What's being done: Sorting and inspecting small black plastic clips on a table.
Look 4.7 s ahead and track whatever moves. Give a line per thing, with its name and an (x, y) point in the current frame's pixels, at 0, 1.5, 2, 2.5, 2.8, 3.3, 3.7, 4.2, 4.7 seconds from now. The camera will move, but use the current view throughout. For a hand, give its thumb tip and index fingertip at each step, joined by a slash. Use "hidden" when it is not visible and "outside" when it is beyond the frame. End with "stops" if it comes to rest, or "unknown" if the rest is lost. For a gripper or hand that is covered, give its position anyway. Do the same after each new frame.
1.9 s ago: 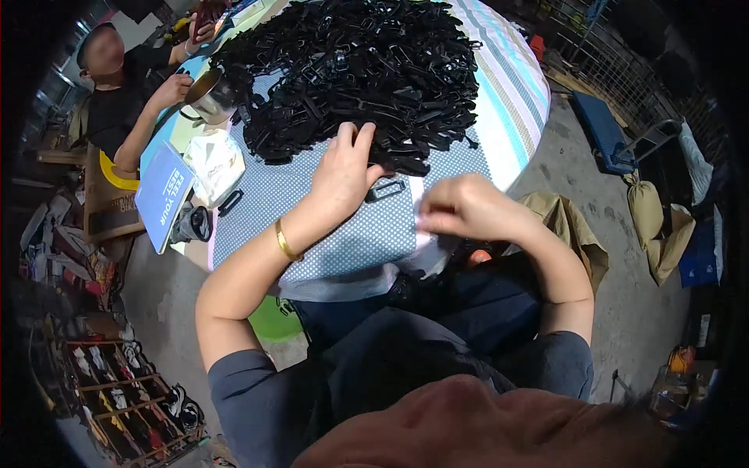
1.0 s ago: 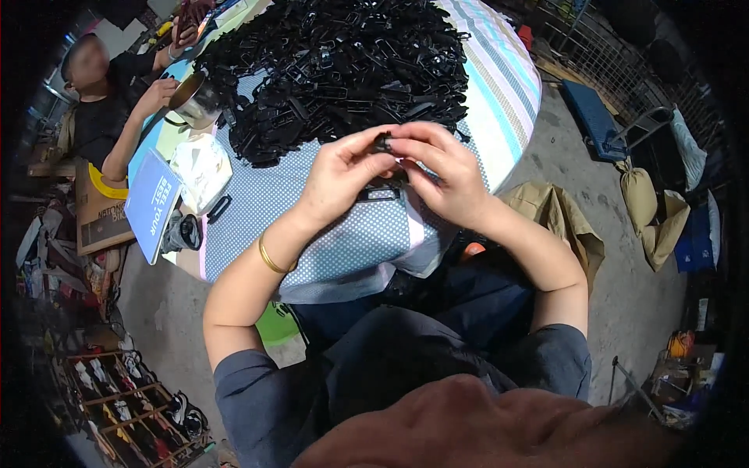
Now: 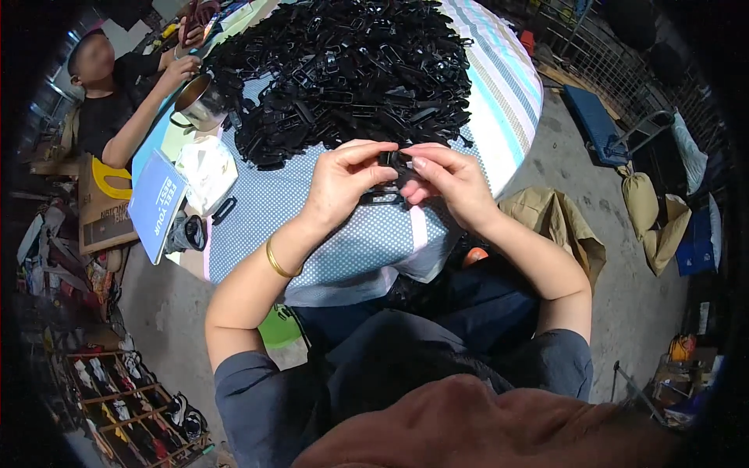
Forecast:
black plastic clip: (392, 160) (381, 245) (384, 238) (384, 238) (384, 238) (384, 238) (384, 238) (384, 238) (371, 265)
black plastic loop: (382, 198) (415, 180) (457, 167) (442, 168) (431, 168) (412, 170) hidden hidden hidden
black plastic clip: hidden (374, 168) (389, 174) (379, 153) (384, 164) (400, 169) (403, 172) (410, 185) hidden
left hand: (388, 175)/(393, 150) (397, 237)/(398, 213) (382, 184)/(385, 165) (371, 149)/(382, 139) (383, 162)/(391, 145) (397, 183)/(400, 159) (388, 170)/(397, 150) (353, 229)/(366, 212) (348, 392)/(358, 377)
right hand: (413, 163)/(399, 156) (421, 193)/(411, 171) (462, 171)/(458, 162) (452, 190)/(446, 169) (453, 197)/(448, 173) (414, 183)/(408, 155) (400, 180)/(408, 155) (406, 201)/(404, 183) (396, 260)/(379, 247)

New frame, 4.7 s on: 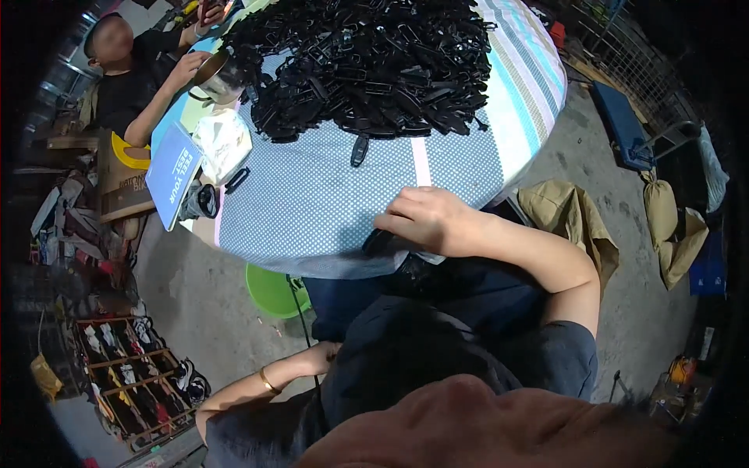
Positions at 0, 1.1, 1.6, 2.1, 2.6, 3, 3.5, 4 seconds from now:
black plastic clip: (359, 150) (359, 150) (377, 144) (406, 140) (400, 139) (407, 141) (388, 187) (388, 187)
left hand: (346, 366)/(357, 352) (333, 257)/(336, 244) (383, 161)/(386, 130) (408, 157)/(416, 137) (402, 155)/(407, 131) (395, 142)/(407, 124) (399, 158)/(407, 148) (385, 149)/(389, 128)
right hand: (401, 238)/(384, 224) (446, 130)/(447, 119) (456, 134)/(452, 111) (430, 132)/(421, 120) (424, 141)/(418, 145) (408, 155)/(424, 143) (416, 174)/(417, 161) (424, 118)/(423, 101)

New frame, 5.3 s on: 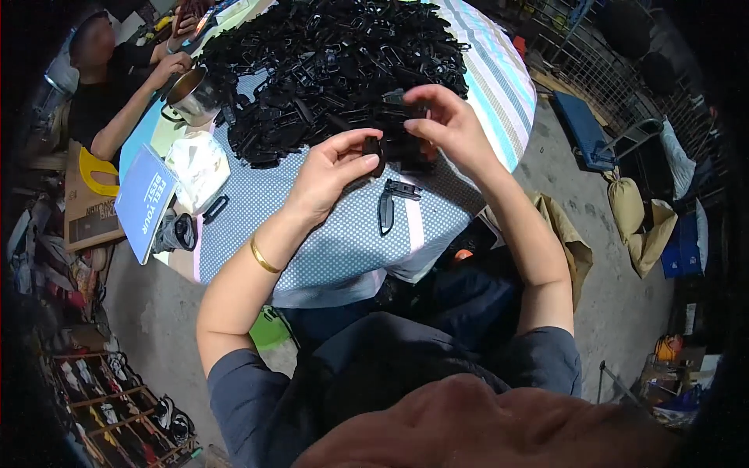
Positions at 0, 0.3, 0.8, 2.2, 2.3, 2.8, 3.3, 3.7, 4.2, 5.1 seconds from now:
black plastic clip: (373, 156) (378, 152) (382, 150) (365, 234) stops
black plastic clip: hidden hidden hidden (375, 157) (381, 167) (385, 159) (382, 153) (379, 154) (379, 156) (385, 173)
left hand: (372, 157)/(377, 136) (373, 166)/(376, 138) (365, 150)/(375, 131) (368, 150)/(376, 141) (378, 161)/(386, 153) (379, 167)/(380, 144) (375, 163)/(375, 138) (372, 165)/(374, 141) (375, 166)/(377, 142) (376, 171)/(385, 154)
right hand: (407, 126)/(408, 99) (389, 149)/(386, 146) (378, 161)/(392, 145) (437, 122)/(425, 105) (435, 129)/(420, 112) (407, 151)/(403, 134) (390, 167)/(392, 130) (388, 173)/(388, 145) (388, 173)/(388, 147) (380, 195)/(386, 170)

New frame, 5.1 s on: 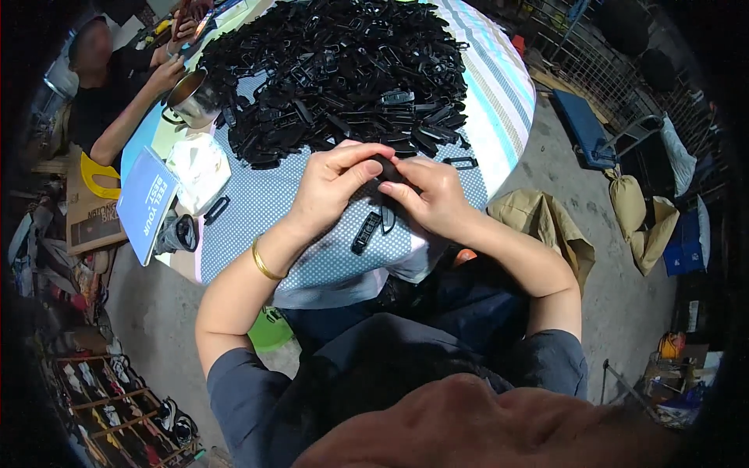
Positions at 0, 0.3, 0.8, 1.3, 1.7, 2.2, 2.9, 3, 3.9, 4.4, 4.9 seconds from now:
black plastic clip: (386, 171) (378, 168) (368, 210) stops
black plastic clip: (418, 167) (418, 167) (418, 167) (410, 153) (400, 157) (400, 152) (358, 171) (339, 208) (329, 236) stops
black plastic loop: (460, 163) (456, 161) (450, 160) (466, 140) (413, 149) hidden hidden hidden hidden hidden hidden
left hand: (377, 170)/(387, 152) (387, 180)/(377, 146) (392, 186)/(389, 170) (406, 168)/(408, 147) (398, 168)/(407, 144) (392, 162)/(396, 137) (368, 151)/(372, 143) (366, 184)/(362, 178) (386, 152)/(382, 134) (387, 156)/(389, 137) (378, 147)/(388, 129)
right hand: (382, 194)/(388, 169) (436, 170)/(435, 148) (460, 171)/(456, 153) (461, 155)/(445, 117) (423, 150)/(412, 139) (404, 162)/(412, 152) (418, 153)/(415, 137) (448, 138)/(444, 128) (450, 129)/(443, 109) (407, 146)/(400, 141) (390, 165)/(401, 144)

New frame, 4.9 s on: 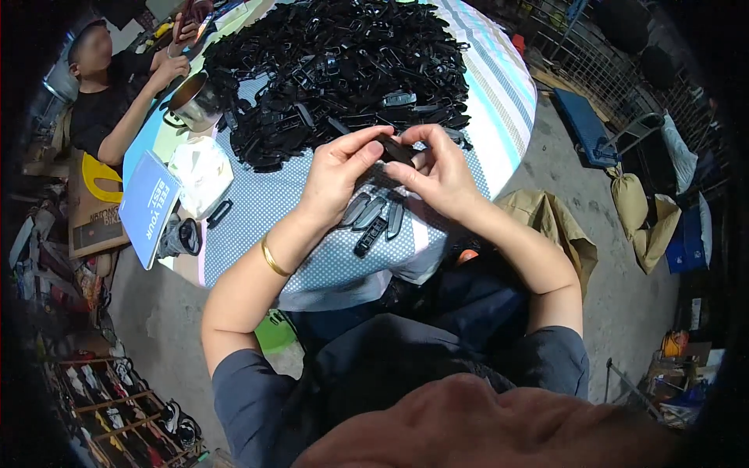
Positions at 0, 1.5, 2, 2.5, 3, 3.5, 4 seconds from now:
black plastic clip: (397, 150) (370, 205) stops
black plastic clip: hidden (374, 156) (379, 158) (375, 138) (386, 145) (389, 155) (395, 161)
right hand: (393, 167)/(404, 146) (441, 147)/(444, 135) (423, 128)/(422, 113) (415, 147)/(411, 132) (400, 161)/(399, 138) (390, 166)/(392, 140) (391, 182)/(396, 163)

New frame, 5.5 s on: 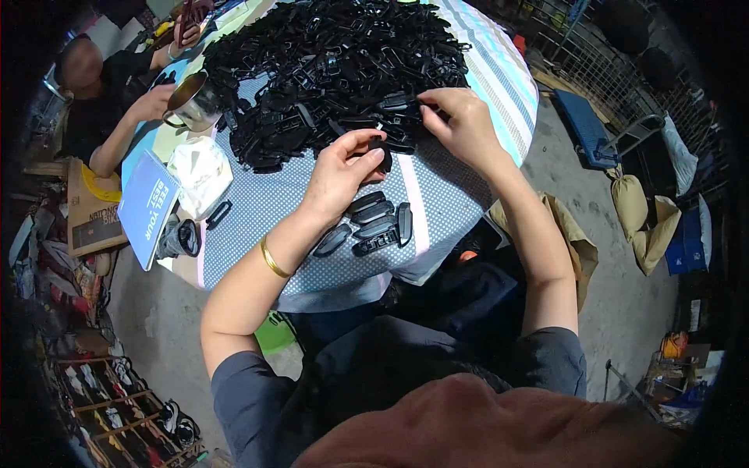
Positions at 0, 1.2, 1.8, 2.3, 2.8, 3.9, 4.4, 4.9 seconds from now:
black plastic clip: (380, 154) (387, 147) (389, 147) (355, 181) (358, 207) stops
black plastic clip: hidden hidden hidden hidden hidden (387, 147) (389, 151) (360, 176)
left hand: (380, 153)/(382, 135) (376, 154)/(377, 129) (368, 138)/(380, 124) (364, 164)/(362, 150) (356, 163)/(368, 149) (377, 154)/(382, 137) (376, 151)/(385, 130) (370, 148)/(367, 133)
right hand: (426, 110)/(424, 97) (404, 153)/(399, 140) (384, 170)/(388, 146) (390, 173)/(382, 150) (414, 174)/(409, 162) (401, 165)/(398, 138) (384, 164)/(396, 141) (421, 144)/(419, 127)

